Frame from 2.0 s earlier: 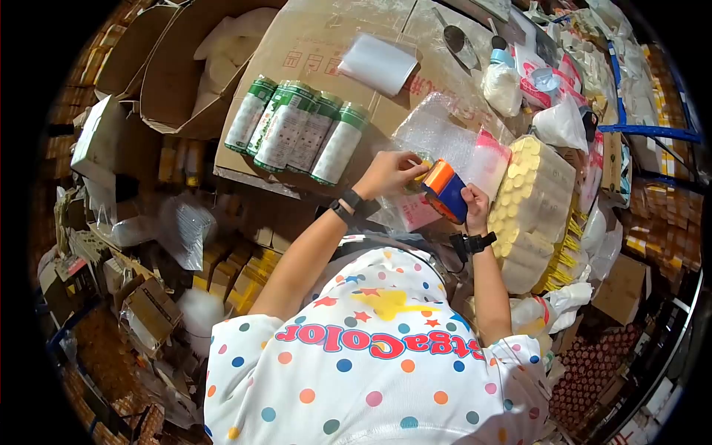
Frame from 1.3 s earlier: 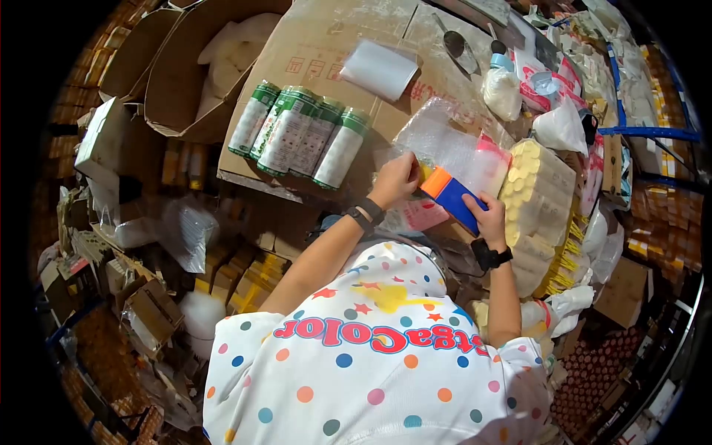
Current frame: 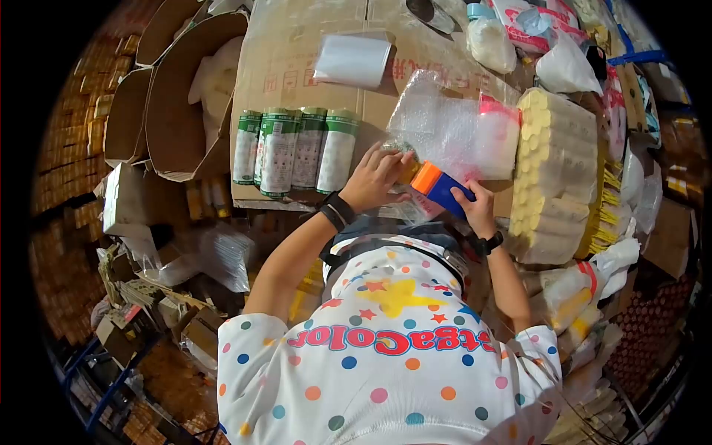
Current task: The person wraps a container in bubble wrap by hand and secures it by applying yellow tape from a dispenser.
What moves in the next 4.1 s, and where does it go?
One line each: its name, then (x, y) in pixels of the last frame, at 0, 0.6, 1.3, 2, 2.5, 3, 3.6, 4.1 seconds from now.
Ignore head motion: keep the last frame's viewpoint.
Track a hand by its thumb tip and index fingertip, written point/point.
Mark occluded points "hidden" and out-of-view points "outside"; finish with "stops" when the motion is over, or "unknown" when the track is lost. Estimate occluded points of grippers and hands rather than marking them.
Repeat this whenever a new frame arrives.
orange and blue tape dispenser: (442, 187) (432, 194) (445, 203) (469, 185) (515, 198) (541, 241) (528, 246) (520, 246)
bubble-wrapped cylindrical container with yellow tape: (397, 159) (402, 165) (384, 166) (357, 166) (341, 192) (427, 190) (434, 184) (429, 185)
left hand: (405, 192)/(408, 158) (390, 188)/(402, 155) (371, 189)/(358, 150) (325, 185)/(326, 161) (273, 212)/(287, 171) (390, 182)/(402, 163) (407, 185)/(429, 183) (435, 210)/(452, 193)
right hand: (451, 189)/(464, 192) (437, 201)/(452, 195) (449, 210)/(460, 202) (473, 187)/(484, 183) (521, 202)/(540, 193) (548, 242)/(559, 242) (534, 246)/(545, 248) (524, 247)/(534, 253)

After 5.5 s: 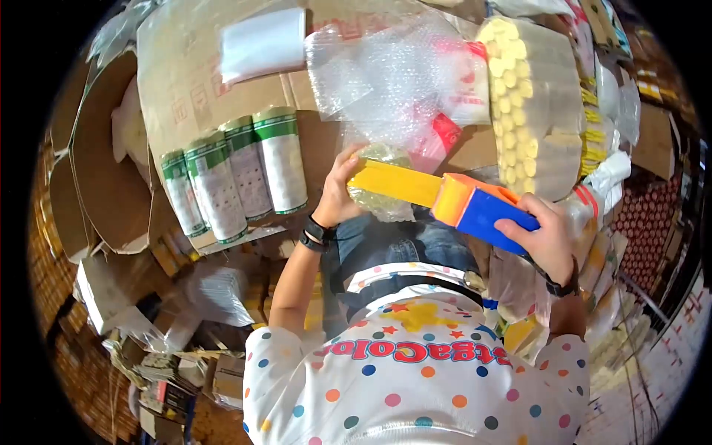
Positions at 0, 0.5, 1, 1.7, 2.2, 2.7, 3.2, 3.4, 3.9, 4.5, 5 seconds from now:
orange and blue tape dispenser: (481, 211) (415, 189) (434, 221) (402, 166) (474, 196) (462, 201) (436, 192) (424, 195) (390, 189) (439, 185) (500, 166)
bubble-wrapped cylindrical container with yellow tape: (380, 181) (341, 188) (352, 190) (363, 165) (357, 164) (364, 166) (363, 170) (358, 173) (343, 169) (328, 166) (326, 169)
left hand: (384, 199)/(359, 153) (335, 209)/(318, 166) (357, 212)/(338, 155) (370, 175)/(358, 136) (366, 174)/(349, 131) (362, 175)/(365, 145) (351, 181)/(360, 165) (343, 202)/(352, 177) (347, 161)/(341, 140) (303, 188)/(288, 161) (298, 193)/(296, 169)
right hand: (496, 222)/(520, 215) (427, 197)/(442, 186) (458, 222)/(476, 219) (413, 139)/(448, 151) (498, 194)/(511, 203) (480, 203)/(490, 206) (454, 198)/(465, 189) (440, 203)/(450, 192) (405, 197)/(412, 182) (448, 184)/(457, 179) (512, 170)/(529, 163)

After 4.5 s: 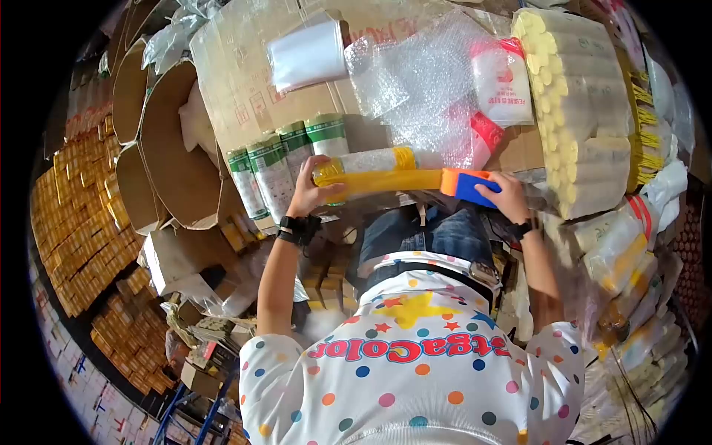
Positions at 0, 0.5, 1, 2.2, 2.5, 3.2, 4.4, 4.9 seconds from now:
orange and blue tape dispenser: (471, 187) (516, 172) (525, 166) (472, 154) (479, 157) (443, 184) (340, 247) (450, 226)
bubble-wrapped cylindrical container with yellow tape: (365, 167) (364, 169) (366, 169) (363, 168) (361, 165) (354, 188) (321, 296) (295, 254)
clear bubble wrap sheet: (417, 91) (417, 91) (417, 91) (417, 91) (417, 91) (417, 91) (422, 88) (427, 80)
left hand: (342, 186)/(331, 162) (339, 189)/(337, 170) (341, 178)/(343, 168) (406, 164)/(414, 142) (401, 168)/(412, 140) (361, 220)/(333, 161) (333, 317)/(310, 276) (320, 274)/(280, 241)
right hand: (479, 186)/(490, 182) (529, 175)/(547, 169) (539, 172)/(561, 162) (475, 152)/(485, 141) (484, 155)/(496, 152) (473, 191)/(478, 185) (454, 176)/(434, 105) (506, 238)/(493, 195)

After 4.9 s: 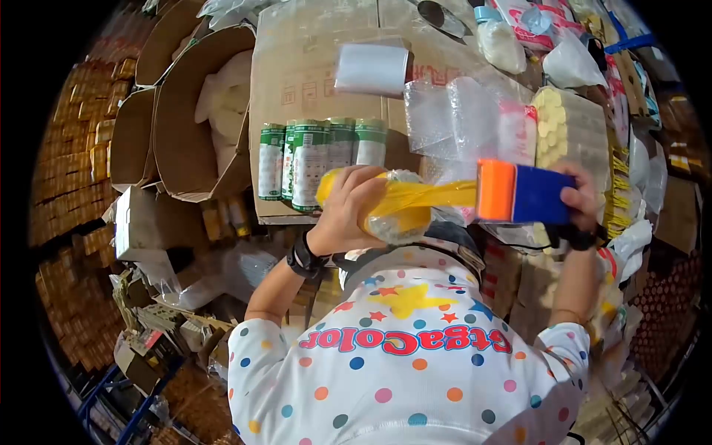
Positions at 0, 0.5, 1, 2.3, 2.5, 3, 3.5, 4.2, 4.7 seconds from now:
orange and blue tape dispenser: (523, 194) (570, 217) (540, 223) (448, 187) (450, 179) (459, 185) (469, 190) (498, 181) (370, 261)
bubble-wrapped cylindrical container with yellow tape: (380, 202) (411, 181) (448, 187) (418, 166) (405, 163) (398, 171) (396, 176) (344, 234) (314, 277)
left hand: (386, 235)/(386, 179) (418, 213)/(422, 157) (444, 208)/(450, 162) (412, 195)/(429, 151) (392, 181)/(397, 142) (377, 189)/(370, 160) (370, 182)/(362, 162) (277, 255)/(290, 212) (300, 208)/(318, 203)
right hand: (563, 193)/(547, 179) (609, 224)/(605, 225) (558, 228)/(564, 231) (457, 190)/(463, 184) (461, 186)/(466, 180) (464, 186)/(469, 178) (477, 194)/(482, 188) (516, 189)/(535, 171) (392, 274)/(405, 229)

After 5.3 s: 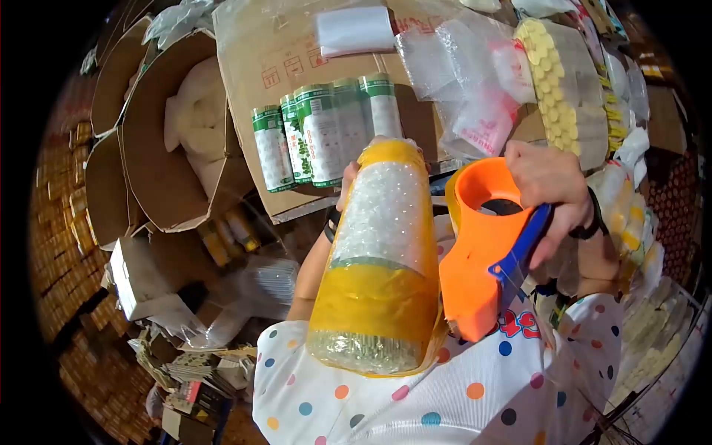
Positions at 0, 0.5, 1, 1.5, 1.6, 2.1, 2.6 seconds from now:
orange and blue tape dispenser: (489, 243) (510, 175) (498, 161) (544, 167) (535, 166) (495, 166) (484, 143)
bubble-wrapped cylindrical container with yellow tape: (378, 256) (362, 273) (375, 280) (363, 257) (370, 258) (366, 265) (371, 257)
left hand: (328, 160)/(388, 135) (349, 158)/(411, 137) (356, 169)/(420, 142) (363, 168)/(424, 147) (370, 167)/(428, 150) (364, 166)/(403, 153) (360, 166)/(408, 155)
right hand: (524, 270)/(537, 208) (531, 191)/(545, 154) (522, 163)/(521, 142) (567, 184)/(573, 145) (555, 182)/(561, 147) (513, 183)/(539, 158) (485, 158)/(503, 161)

